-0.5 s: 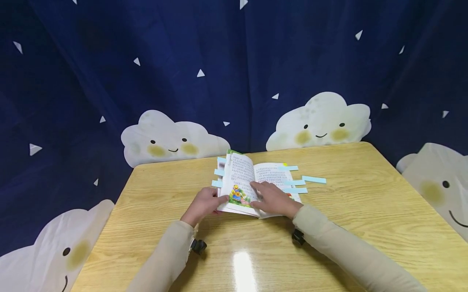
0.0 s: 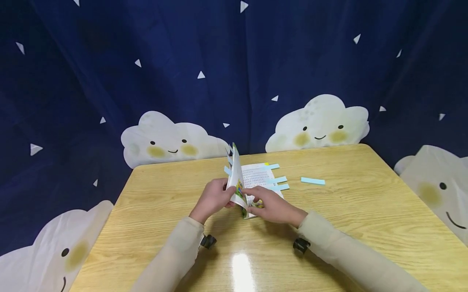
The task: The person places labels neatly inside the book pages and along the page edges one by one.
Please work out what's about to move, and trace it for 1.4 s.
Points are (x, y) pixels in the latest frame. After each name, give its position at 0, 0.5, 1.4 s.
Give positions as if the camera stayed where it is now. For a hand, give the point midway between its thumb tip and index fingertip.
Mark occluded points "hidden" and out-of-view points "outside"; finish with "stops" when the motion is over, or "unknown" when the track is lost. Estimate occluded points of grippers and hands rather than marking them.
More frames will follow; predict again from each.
left hand: (239, 189) (260, 191) (249, 207)
right hand: (246, 199) (257, 185) (284, 202)

